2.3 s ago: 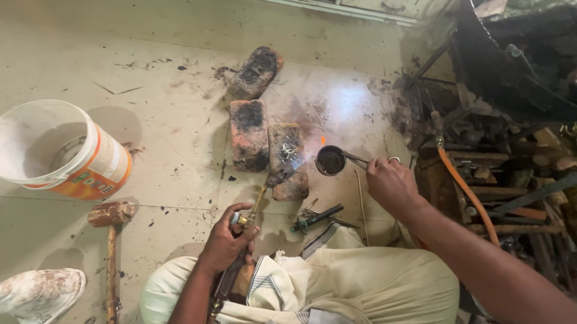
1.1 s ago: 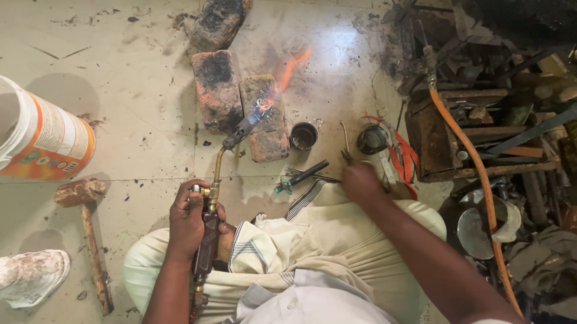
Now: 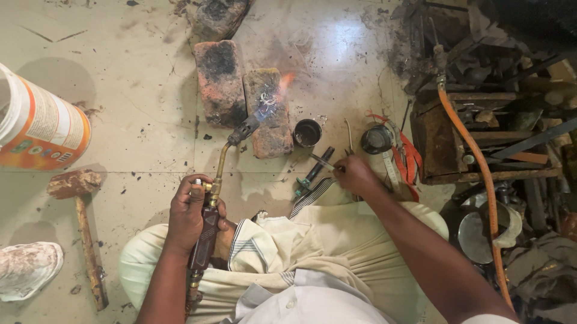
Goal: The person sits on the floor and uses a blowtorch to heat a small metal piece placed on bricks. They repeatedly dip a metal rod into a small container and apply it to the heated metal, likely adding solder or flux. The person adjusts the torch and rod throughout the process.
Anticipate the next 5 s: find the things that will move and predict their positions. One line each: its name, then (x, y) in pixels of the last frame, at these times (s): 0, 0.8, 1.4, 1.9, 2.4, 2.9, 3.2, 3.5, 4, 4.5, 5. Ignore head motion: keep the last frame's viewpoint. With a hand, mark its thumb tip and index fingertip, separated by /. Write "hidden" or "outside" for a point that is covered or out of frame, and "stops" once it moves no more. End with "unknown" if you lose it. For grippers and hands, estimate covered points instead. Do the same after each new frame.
silver tweezers: (323, 162) (320, 172) (329, 155) (308, 167) (301, 163) (326, 138) (324, 130) (323, 131) (320, 135) (320, 126) (319, 129)
left hand: (197, 186)/(211, 182) (200, 183)/(212, 181) (199, 181)/(212, 179) (199, 181)/(213, 179) (199, 180)/(214, 177) (196, 179)/(211, 177) (201, 179)/(214, 178) (198, 175)/(212, 174) (199, 177)/(214, 175) (192, 176)/(208, 175) (191, 177)/(207, 176)
right hand: (334, 172)/(333, 169) (329, 177)/(329, 174) (341, 165)/(340, 160) (329, 174)/(326, 171) (321, 162)/(320, 164) (348, 145)/(343, 137) (338, 131)/(335, 137) (336, 134)/(336, 141) (335, 135)/(334, 142) (330, 133)/(330, 137) (335, 137)/(335, 142)

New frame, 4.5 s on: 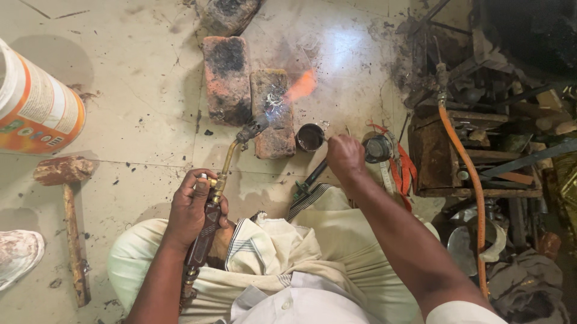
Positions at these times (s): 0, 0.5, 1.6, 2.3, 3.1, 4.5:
brass blowtorch with brown handle: (215, 201) (212, 201) (201, 198) (200, 197) (203, 198) (205, 197)
silver tweezers: (324, 139) (322, 141) (326, 132) (287, 110) (314, 148) (320, 142)
left hand: (203, 179)/(216, 179) (202, 180)/(215, 179) (184, 179)/(199, 177) (182, 177)/(197, 174) (185, 176)/(199, 175) (187, 177)/(201, 176)
right hand: (332, 145)/(331, 149) (336, 149)/(336, 154) (338, 142)/(338, 141) (300, 117)/(298, 122) (328, 148)/(325, 151) (330, 147)/(327, 151)

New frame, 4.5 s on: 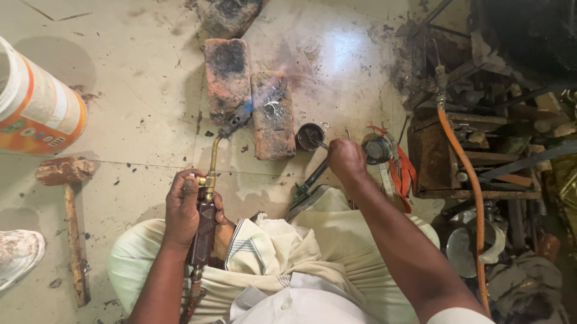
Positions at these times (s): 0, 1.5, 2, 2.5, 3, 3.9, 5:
silver tweezers: (322, 144) (322, 140) (290, 113) (292, 103) (299, 106) (291, 111) (324, 128)
right hand: (332, 149)/(329, 153) (336, 148)/(336, 145) (300, 122)/(300, 121) (303, 106)/(303, 103) (308, 110)/(307, 107) (299, 120)/(300, 117) (333, 141)/(334, 135)

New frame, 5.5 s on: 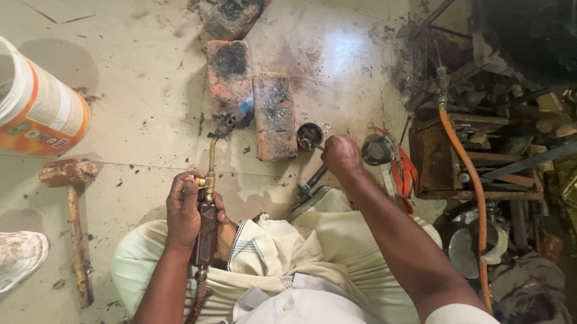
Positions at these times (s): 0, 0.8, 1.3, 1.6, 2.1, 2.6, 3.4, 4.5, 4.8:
silver tweezers: (318, 147) (298, 114) (336, 132) (332, 140) (326, 141) (301, 111) (322, 143) stops
right hand: (329, 152)/(329, 154) (313, 125)/(311, 120) (342, 142)/(345, 136) (338, 148)/(341, 148) (335, 148)/(335, 148) (311, 120)/(313, 116) (331, 148)/(330, 147) (329, 150)/(328, 146) (332, 145)/(332, 145)

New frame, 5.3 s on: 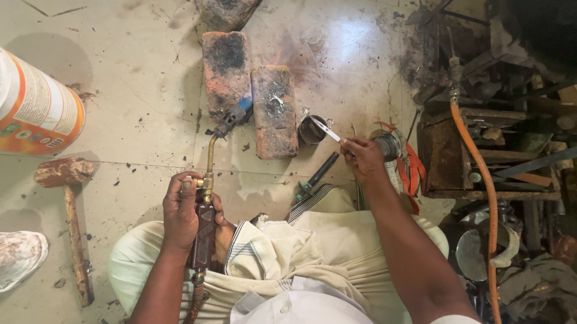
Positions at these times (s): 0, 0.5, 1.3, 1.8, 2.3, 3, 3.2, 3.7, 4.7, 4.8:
silver tweezers: (329, 132) (304, 112) (282, 113) (278, 114) (292, 111) (332, 138) (326, 137) (324, 134) (322, 119) (329, 128)
right hand: (342, 142)/(341, 141) (307, 111)/(310, 109) (288, 120)/(290, 117) (284, 124)/(286, 121) (300, 123)/(302, 121) (343, 145)/(345, 142) (334, 141)/(337, 142) (333, 141)/(336, 138) (335, 123)/(338, 121) (337, 132)/(340, 129)

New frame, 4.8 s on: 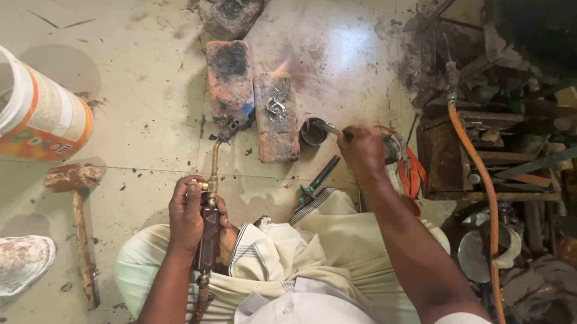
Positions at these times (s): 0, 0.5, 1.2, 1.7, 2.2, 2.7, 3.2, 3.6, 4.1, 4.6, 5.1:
brass blowtorch with brown handle: (212, 204) (213, 204) (212, 204) (211, 204) (233, 204) (254, 204) (258, 205) (266, 200) (244, 199) (266, 200) (265, 201)
silver tweezers: (331, 130) (326, 138) (312, 120) (319, 131) (368, 224) stops
left hand: (194, 183)/(206, 182) (196, 182)/(208, 181) (196, 183)/(208, 182) (194, 183)/(207, 182) (237, 165)/(236, 170) (264, 160)/(245, 169) (262, 157)/(250, 173) (264, 173)/(249, 174) (258, 213)/(258, 198) (270, 222)/(272, 211) (271, 221)/(271, 214)
right hand: (339, 133)/(341, 130) (334, 144)/(336, 142) (323, 124)/(324, 122) (322, 137)/(329, 141) (269, 222)/(277, 189) (250, 249)/(258, 201) (254, 253)/(259, 202) (263, 249)/(264, 201) (291, 214)/(284, 196) (260, 183)/(262, 164) (255, 187)/(263, 159)

